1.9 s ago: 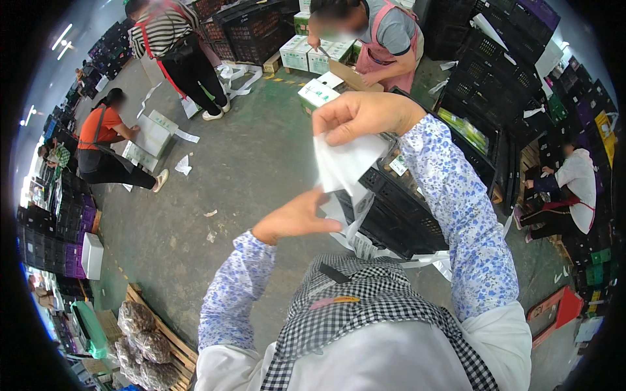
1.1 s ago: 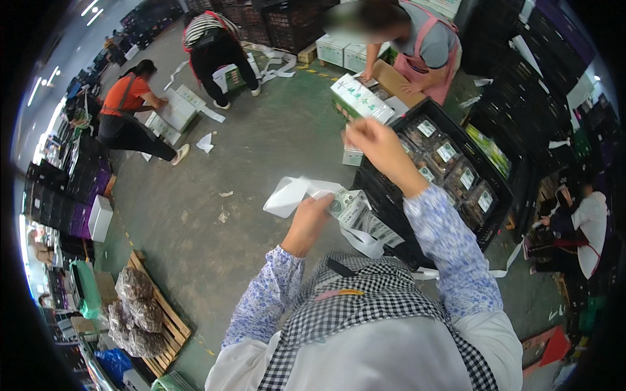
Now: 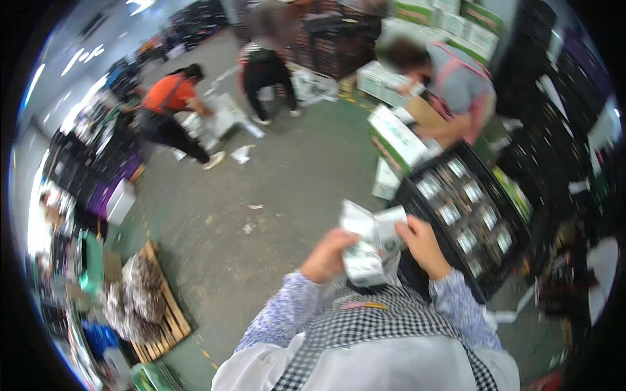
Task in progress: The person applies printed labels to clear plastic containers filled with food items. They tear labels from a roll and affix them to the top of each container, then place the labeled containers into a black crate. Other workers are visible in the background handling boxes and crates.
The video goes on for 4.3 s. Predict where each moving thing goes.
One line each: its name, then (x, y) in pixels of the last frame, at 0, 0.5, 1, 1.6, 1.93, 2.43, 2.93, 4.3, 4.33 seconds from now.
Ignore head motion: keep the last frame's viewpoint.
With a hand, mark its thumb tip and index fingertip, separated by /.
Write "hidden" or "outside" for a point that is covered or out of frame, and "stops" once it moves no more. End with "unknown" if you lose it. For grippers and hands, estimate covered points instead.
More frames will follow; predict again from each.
strip of printed labels: (366, 244) (405, 249) (410, 266) (400, 249) (383, 243) (392, 251) (383, 251) (389, 257) (388, 257)
left hand: (353, 237)/(368, 229) (367, 241)/(372, 235) (404, 244)/(411, 247) (389, 218)/(399, 220) (365, 214)/(373, 215) (382, 227)/(388, 227) (371, 229)/(377, 228) (385, 237)/(390, 237) (385, 237)/(390, 237)
right hand: (398, 223)/(394, 226) (421, 224)/(412, 225) (422, 242)/(418, 242) (408, 280)/(407, 274) (424, 281)/(420, 283) (428, 287)/(427, 289) (419, 287)/(419, 286) stops

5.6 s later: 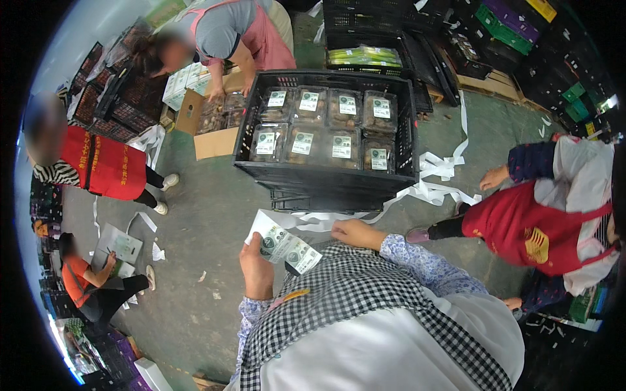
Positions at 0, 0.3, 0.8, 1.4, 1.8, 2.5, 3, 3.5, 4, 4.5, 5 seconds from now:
strip of printed labels: (280, 241) (282, 237) (279, 240) (279, 236) (286, 223) (306, 224) (281, 210) (226, 211) (228, 210) (224, 217) (228, 214)
clear plastic food container: hidden hidden hidden (206, 71) (206, 71) (385, 138) (378, 133) (372, 140) (379, 155) (374, 160) (377, 154)
left hand: (254, 236)/(261, 229) (259, 234)/(267, 227) (256, 239)/(264, 234) (260, 231)/(266, 228) (267, 215)/(276, 213) (283, 217)/(287, 213) (250, 203)/(256, 199) (201, 211)/(209, 207) stops
right hand: (333, 236)/(334, 232) (336, 235)/(337, 231) (333, 234)/(334, 230) (329, 231)/(331, 228) (339, 220)/(339, 218) (396, 145)/(398, 139) (394, 161)/(398, 150) (397, 150)/(398, 145) (398, 153)/(398, 154) (400, 167)/(402, 170) (400, 192)/(403, 188)

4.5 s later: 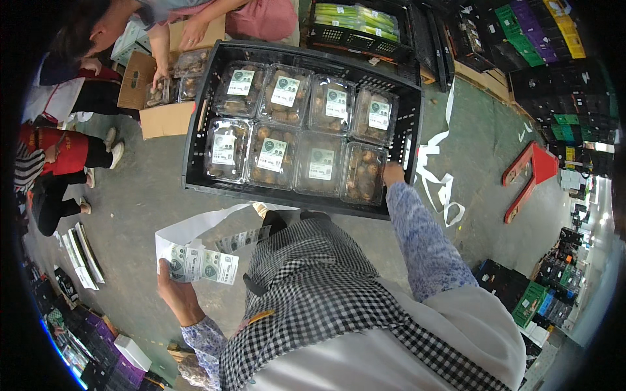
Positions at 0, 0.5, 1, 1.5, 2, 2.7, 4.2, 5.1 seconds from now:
strip of printed labels: (188, 254) (192, 250) (223, 257) (268, 248) (308, 261) (318, 248) (252, 248) (250, 258)
white and green printed label: hidden hidden hidden (293, 268) (309, 265) (323, 260) (373, 173) (371, 169)
left hand: (164, 257)/(170, 246) (166, 256)/(172, 244) (194, 255)/(200, 243) (263, 251)/(274, 238) (282, 249)/(294, 237) (306, 248)/(312, 234) (222, 252)/(228, 235) (221, 261)/(227, 245)
right hand: (388, 169)/(388, 172) (383, 200)/(386, 197) (378, 194)/(383, 189) (295, 259)/(282, 247) (327, 262)/(320, 258) (333, 259)/(333, 249) (380, 167)/(381, 159) (378, 166)/(381, 154)

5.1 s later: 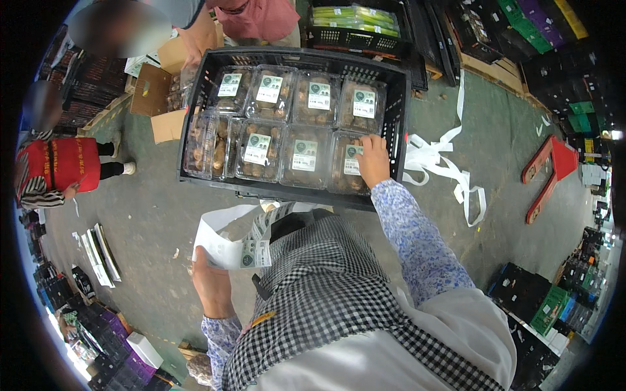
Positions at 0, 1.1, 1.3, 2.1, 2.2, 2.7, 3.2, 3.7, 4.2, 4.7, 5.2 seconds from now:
strip of printed labels: (227, 246) (182, 257) (177, 245) (181, 246) (181, 248) (187, 239) (190, 234) (179, 243) (184, 239) (187, 239) (204, 226)
clear plastic food container: (209, 146) (222, 145) (222, 145) (216, 142) (217, 141) (207, 145) stops
white and green printed label: (255, 253) (206, 266) (199, 254) (205, 256) (205, 258) (208, 259) (211, 261) (205, 264) (203, 256) (200, 253) (214, 142)
left hand: (198, 247)/(207, 234) (166, 259)/(172, 252) (162, 248)/(169, 242) (166, 252)/(172, 244) (166, 255)/(172, 247) (170, 243)/(177, 234) (179, 250)/(164, 239) (183, 246)/(197, 238) (183, 249)/(193, 238) (186, 243)/(196, 234) (186, 232)/(199, 227)
right hand: (361, 156)/(362, 143) (238, 111)/(245, 112) (241, 112)/(245, 116) (235, 169)/(239, 174) (235, 169)/(239, 173) (204, 219)/(210, 213) (184, 217)/(191, 216) (185, 249)/(174, 241) (201, 250)/(191, 247) (196, 247)/(190, 243) (220, 132)/(220, 122)

